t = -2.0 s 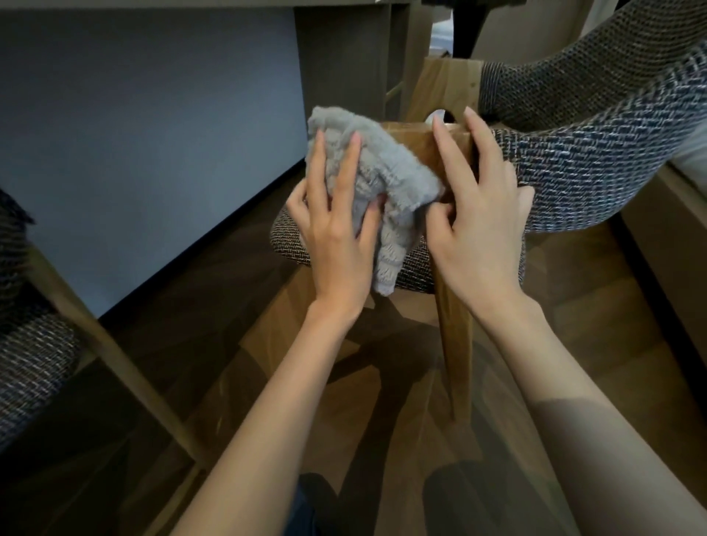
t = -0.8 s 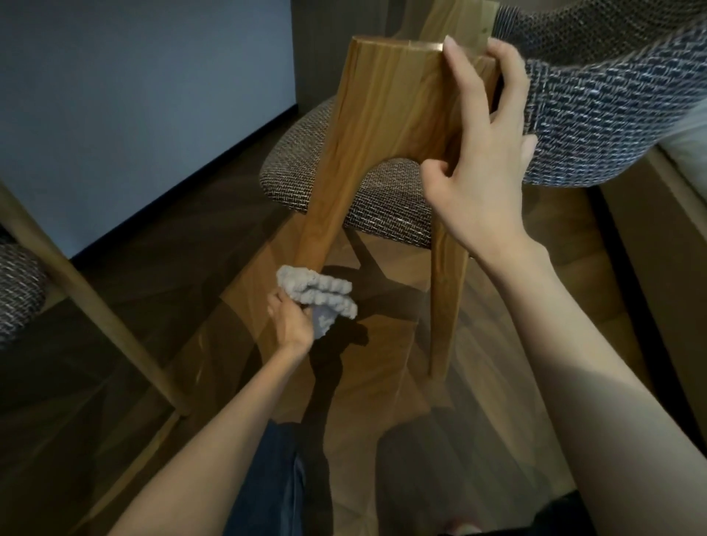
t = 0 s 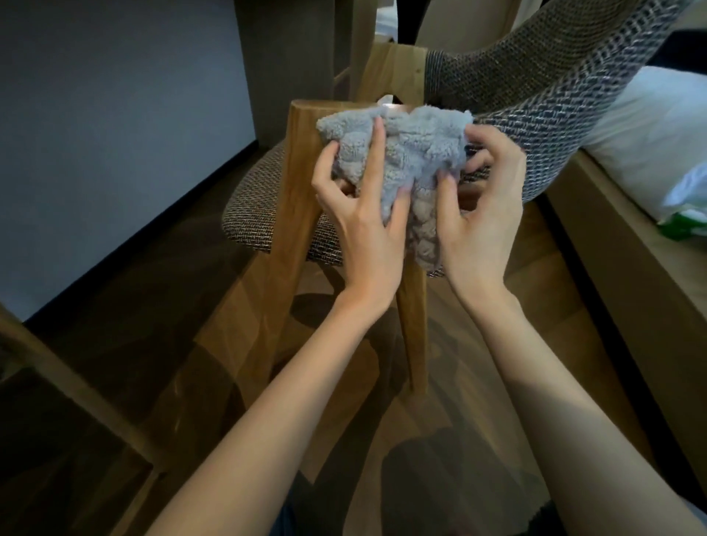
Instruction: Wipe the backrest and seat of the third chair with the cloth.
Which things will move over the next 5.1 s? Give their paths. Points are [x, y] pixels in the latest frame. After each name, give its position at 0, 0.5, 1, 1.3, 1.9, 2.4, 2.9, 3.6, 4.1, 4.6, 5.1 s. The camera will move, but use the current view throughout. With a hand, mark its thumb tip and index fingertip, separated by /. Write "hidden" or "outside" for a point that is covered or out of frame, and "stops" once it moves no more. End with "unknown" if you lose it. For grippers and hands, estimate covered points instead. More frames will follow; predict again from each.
gray fluffy cloth: [403, 160] [402, 261] [414, 248] [410, 258] [418, 340] [419, 375] [417, 315] [412, 297] [409, 248] [416, 338] [418, 348]
left hand: [401, 187]/[374, 136] [393, 284]/[376, 251] [394, 260]/[369, 235] [392, 274]/[387, 263] [402, 352]/[405, 347] [406, 383]/[411, 383] [404, 326]/[398, 314] [395, 308]/[389, 302] [389, 254]/[381, 242] [404, 344]/[398, 335] [406, 356]/[405, 347]
right hand: [452, 172]/[472, 134] [418, 268]/[421, 260] [448, 240]/[459, 229] [434, 268]/[429, 266] [434, 345]/[430, 332] [424, 377]/[429, 362] [421, 321]/[433, 303] [416, 301]/[431, 289] [420, 247]/[433, 244] [425, 345]/[436, 325] [426, 353]/[430, 336]

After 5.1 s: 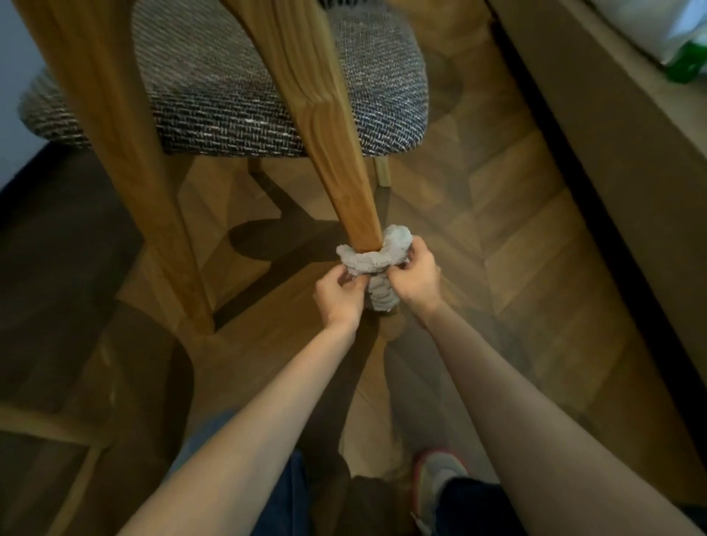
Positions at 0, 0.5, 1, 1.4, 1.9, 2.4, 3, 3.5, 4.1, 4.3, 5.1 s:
gray fluffy cloth: [377, 262] [336, 152] [337, 153] outside hidden hidden hidden outside outside outside outside
wooden chair with gray woven upholstery: [271, 77] [271, 77] [271, 77] [271, 77] [271, 77] [271, 77] [271, 77] [322, 34] outside outside outside
left hand: [363, 275]/[361, 264] [308, 171]/[298, 156] [311, 177]/[295, 160] outside unknown
right hand: [387, 267]/[390, 245] [352, 145]/[374, 124] [346, 153]/[365, 148] outside unknown

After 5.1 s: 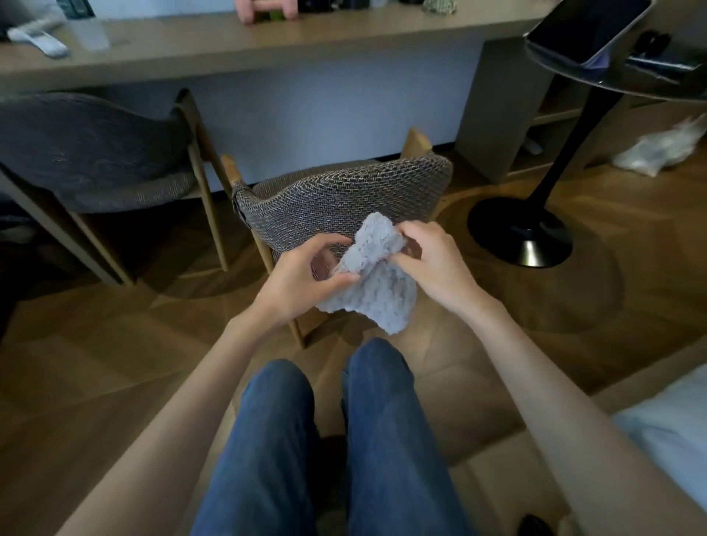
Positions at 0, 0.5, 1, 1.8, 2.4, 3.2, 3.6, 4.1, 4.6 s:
gray fluffy cloth: [373, 273] [370, 310] [373, 292] [402, 201] [392, 210] [369, 219] [361, 244] [356, 241] [339, 202]
left hand: [359, 272]/[352, 238] [364, 294]/[353, 297] [363, 270]/[357, 268] [327, 203]/[314, 166] [325, 190]/[326, 170] [321, 192]/[318, 168] [319, 192]/[317, 169] [310, 193]/[312, 171] [296, 200]/[296, 176]
right hand: [389, 254]/[385, 242] [406, 269]/[397, 257] [390, 261]/[401, 277] [385, 206]/[391, 208] [383, 208]/[407, 194] [356, 228]/[373, 214] [354, 248]/[369, 241] [342, 253]/[355, 242] [330, 206]/[344, 194]

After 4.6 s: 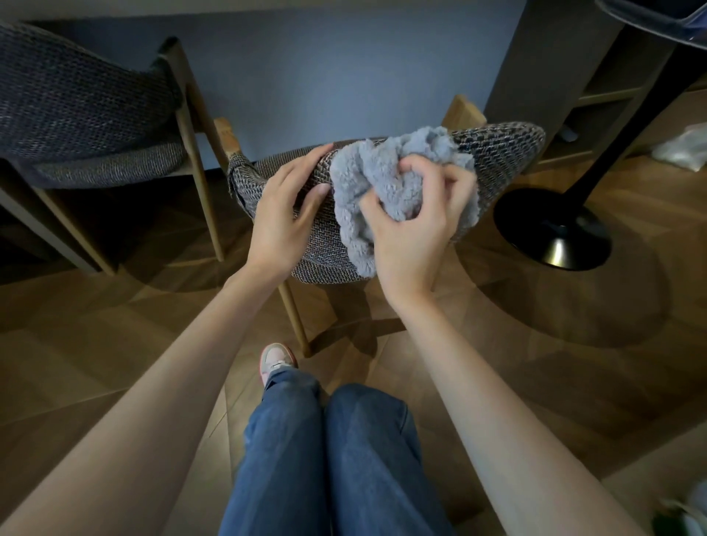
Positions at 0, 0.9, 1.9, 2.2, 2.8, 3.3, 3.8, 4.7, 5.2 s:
gray fluffy cloth: [392, 186] [372, 209] [347, 239] [339, 287] [293, 251] [310, 199] [320, 257] [275, 227] [280, 268]
left hand: [322, 180]/[323, 144] [309, 186]/[312, 153] [304, 189]/[307, 156] [304, 189]/[306, 156] [266, 248]/[258, 226] [284, 209]/[275, 185] [304, 265]/[304, 243] [259, 231]/[263, 220] [261, 255]/[265, 248]
right hand: [377, 192]/[401, 173] [345, 223]/[365, 206] [330, 247]/[341, 242] [328, 294]/[332, 281] [335, 250]/[317, 214] [328, 214]/[330, 182] [341, 256]/[336, 241] [300, 239]/[296, 230] [293, 271]/[292, 258]

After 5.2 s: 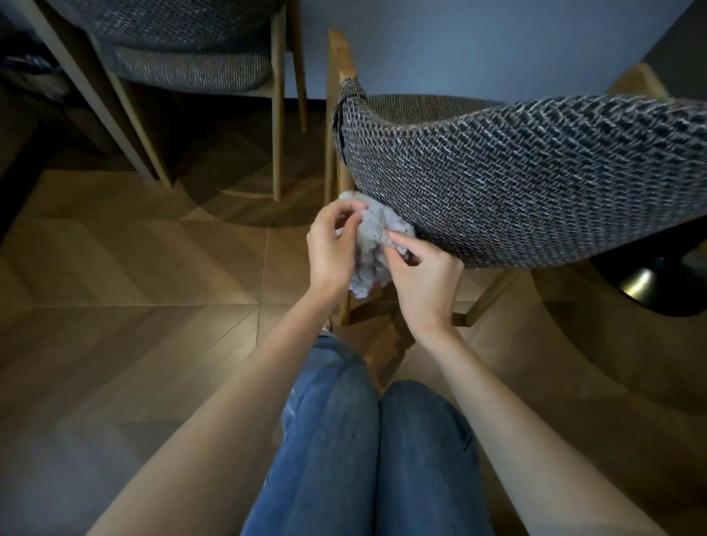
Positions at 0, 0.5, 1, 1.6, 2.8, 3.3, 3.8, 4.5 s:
gray fluffy cloth: [373, 238] [352, 164] [375, 250] [627, 306] [511, 268] [589, 342] [637, 274] [508, 229]
wooden chair with gray woven upholstery: [497, 177] [497, 177] [497, 177] [497, 177] [444, 161] [445, 167] stops
left hand: [354, 216]/[363, 209] [335, 161]/[341, 152] [364, 233]/[359, 227] [579, 263]/[568, 179] [442, 166]/[415, 112] [562, 305]/[547, 285] [674, 250]/[675, 189] [453, 198]/[548, 95]
right hand: [390, 245]/[393, 230] [369, 187]/[365, 191] [397, 256]/[397, 243] [696, 311]/outside [564, 226]/[652, 116] [697, 329]/outside [657, 275]/[687, 245] [483, 250]/[507, 221]

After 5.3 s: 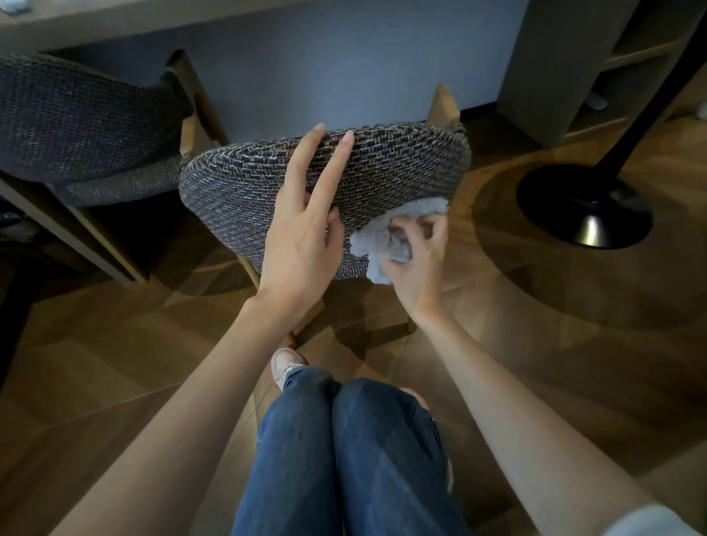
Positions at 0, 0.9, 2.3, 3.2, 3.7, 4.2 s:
gray fluffy cloth: [392, 232] [436, 212] [467, 172] [472, 153] [459, 196] [372, 188]
left hand: [326, 211]/[339, 140] [389, 193]/[412, 125] [426, 189]/[452, 143] [424, 191]/[451, 144] [423, 202]/[452, 149] [287, 203]/[258, 129]
right hand: [379, 255]/[388, 225] [432, 217]/[455, 193] [475, 167]/[484, 152] [477, 146]/[471, 151] [470, 175]/[469, 172] [365, 190]/[410, 155]

